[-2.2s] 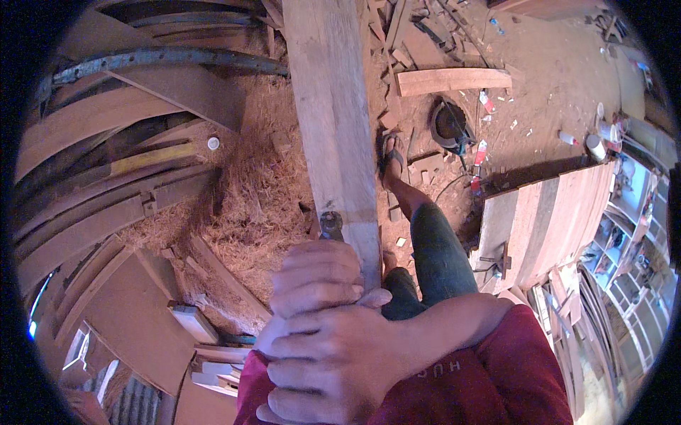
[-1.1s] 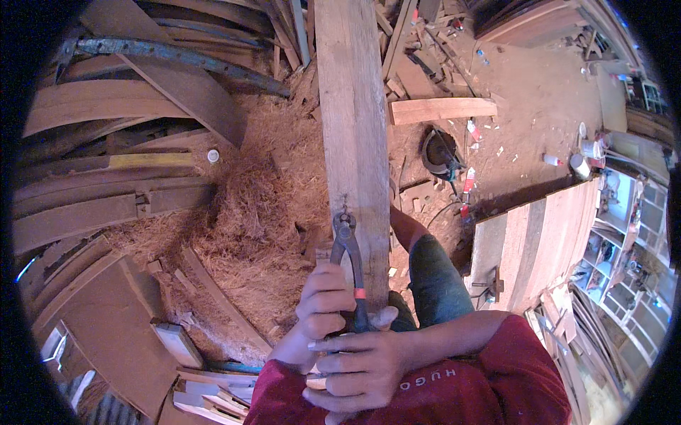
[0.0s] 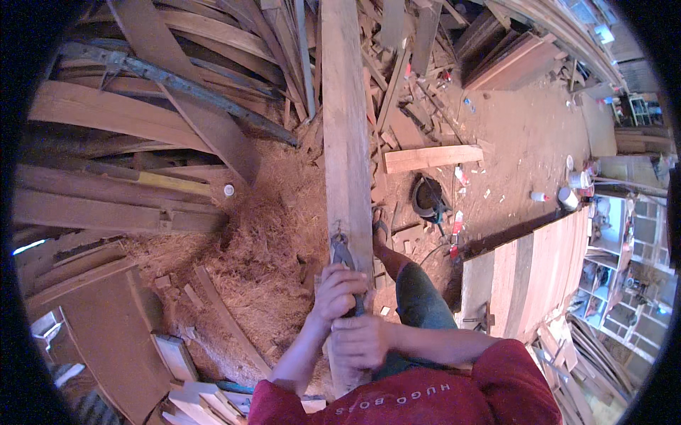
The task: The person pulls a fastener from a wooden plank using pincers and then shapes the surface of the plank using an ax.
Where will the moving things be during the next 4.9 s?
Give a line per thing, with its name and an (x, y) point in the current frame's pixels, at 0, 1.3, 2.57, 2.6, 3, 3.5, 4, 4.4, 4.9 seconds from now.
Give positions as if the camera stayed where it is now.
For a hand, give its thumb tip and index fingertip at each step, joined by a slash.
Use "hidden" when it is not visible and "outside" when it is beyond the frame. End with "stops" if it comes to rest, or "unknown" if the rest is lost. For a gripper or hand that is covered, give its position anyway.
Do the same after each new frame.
black pincers with orange bands: (346, 268) (294, 342) outside outside (416, 390) (469, 345) (406, 393) outside outside
left hand: (364, 295)/(350, 303) (329, 349)/(306, 362) outside outside outside outside/(406, 424) outside outside outside
right hand: (343, 365)/(337, 355) (300, 412)/(285, 400) outside outside (419, 401)/(422, 396) (461, 346)/(466, 346) (412, 397)/(409, 391) outside outside

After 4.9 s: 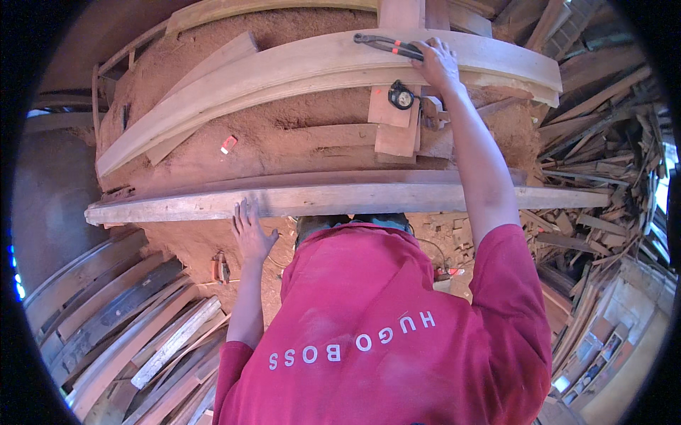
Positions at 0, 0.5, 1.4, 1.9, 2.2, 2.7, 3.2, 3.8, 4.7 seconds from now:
long weathered wooden plank: (346, 200) (319, 202) (355, 216) (370, 200) (374, 185) (386, 186) (202, 202) stops
left hand: (276, 231)/(255, 201) (283, 213)/(282, 184) (292, 233)/(297, 201) (303, 212)/(301, 180) (314, 198)/(302, 167) (337, 215)/(342, 164) (342, 207)/(346, 163) (334, 213)/(320, 176) (270, 280)/(273, 277)
right hand: (415, 63)/(418, 41) (405, 218)/(401, 175) (420, 226)/(414, 195) (430, 218)/(438, 186) (431, 200)/(441, 166) (439, 206)/(441, 160) (442, 197)/(441, 159) (439, 205)/(439, 167) (437, 200)/(439, 161)

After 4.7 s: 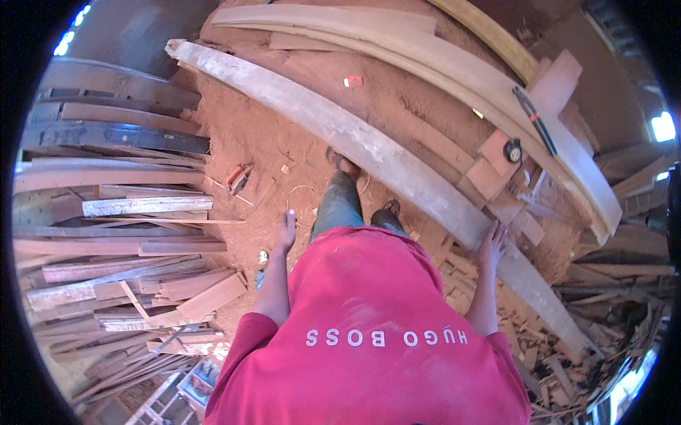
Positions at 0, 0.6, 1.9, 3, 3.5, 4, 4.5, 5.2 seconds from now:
short ax with dark handle: outside outside (271, 0) outside outside (199, 68) (185, 62) (181, 64)
left hand: (289, 215)/(291, 216) (246, 200)/(255, 207) (157, 168)/(167, 173) (167, 156)/(174, 164) (170, 116)/(175, 122) (169, 115)/(174, 120) (154, 149)/(160, 155) (159, 131)/(164, 136)
right hand: (470, 251)/(495, 219) (388, 121)/(399, 112) (265, 6)/(265, 2) outside outside (199, 62)/(201, 67) (182, 61)/(184, 64) (177, 64)/(184, 63)

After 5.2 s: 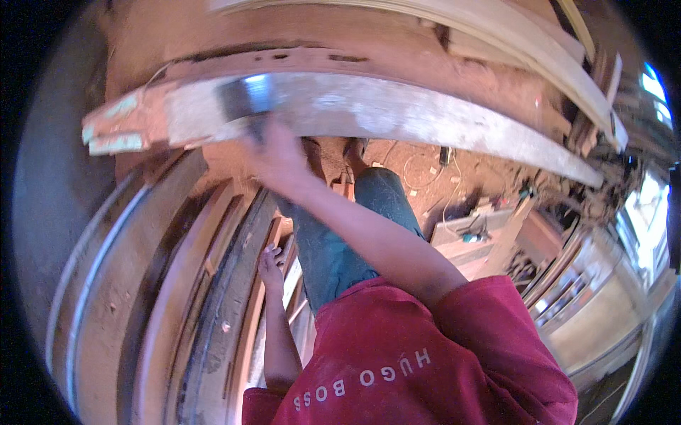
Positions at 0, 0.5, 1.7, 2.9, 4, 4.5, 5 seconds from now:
short ax with dark handle: (259, 127) (416, 162) (461, 170) (506, 181) (527, 187) (522, 186) (529, 182)
left hand: (264, 250)/(272, 245) (251, 173)/(249, 164) (425, 48)/(401, 42) (415, 44)/(387, 50) (374, 42)/(350, 56) (384, 42)/(356, 54) (498, 75)/(477, 65)
right hand: (246, 136)/(261, 121) (409, 164)/(412, 154) (461, 176)/(458, 171) (501, 189)/(514, 167) (526, 185)/(523, 186) (522, 179)/(518, 178) (523, 188)/(533, 178)

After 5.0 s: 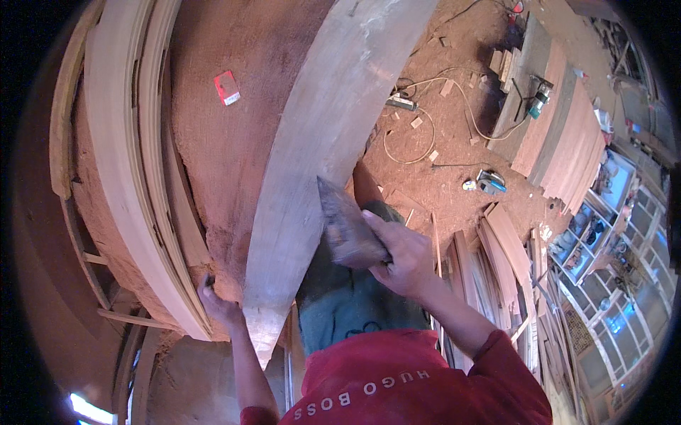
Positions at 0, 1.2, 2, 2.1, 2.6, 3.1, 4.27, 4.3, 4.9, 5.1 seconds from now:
short ax with dark handle: (362, 236) (425, 83) (420, 81) (427, 82) (480, 18) (598, 15) (488, 8) (487, 10) (469, 37) (415, 82)
left hand: (205, 291)/(208, 278) (247, 222)/(241, 213) (246, 221)/(242, 217) (246, 222)/(242, 217) (244, 223)/(242, 216) (250, 219)/(246, 217) stops
right hand: (365, 256)/(358, 219) (419, 98)/(423, 82) (414, 92)/(416, 88) (425, 90)/(424, 94) (502, 23)/(468, 25) (573, 12)/outside (493, 3)/(488, 14) (489, 6)/(484, 18) (463, 48)/(462, 54) (440, 104)/(407, 73)

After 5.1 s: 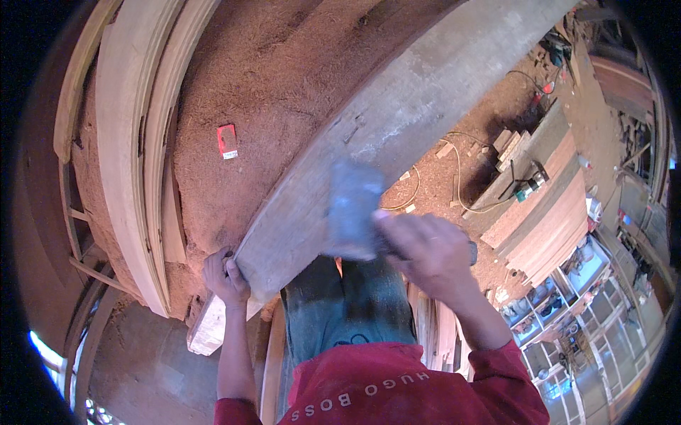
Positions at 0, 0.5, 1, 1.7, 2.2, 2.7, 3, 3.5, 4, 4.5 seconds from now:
short ax with dark handle: (381, 225) (383, 211) (387, 208) (380, 212) (382, 208) (375, 207) (368, 251) (481, 124) (490, 123) (507, 90)
left hand: (230, 259)/(228, 251) (231, 262)/(229, 253) (314, 266)/(288, 230) (377, 214)/(375, 203) (373, 212)/(369, 207) (356, 217)/(351, 213) (369, 282)/(359, 261) (518, 72)/(479, 93) (380, 14)/(371, 13) (400, 20)/(356, 15)
right hand: (395, 246)/(376, 220) (396, 233)/(363, 208) (399, 227)/(372, 196) (428, 231)/(431, 214) (437, 231)/(436, 212) (415, 239)/(420, 216) (414, 274)/(417, 252) (486, 180)/(492, 150) (504, 147)/(492, 102) (519, 123)/(510, 64)

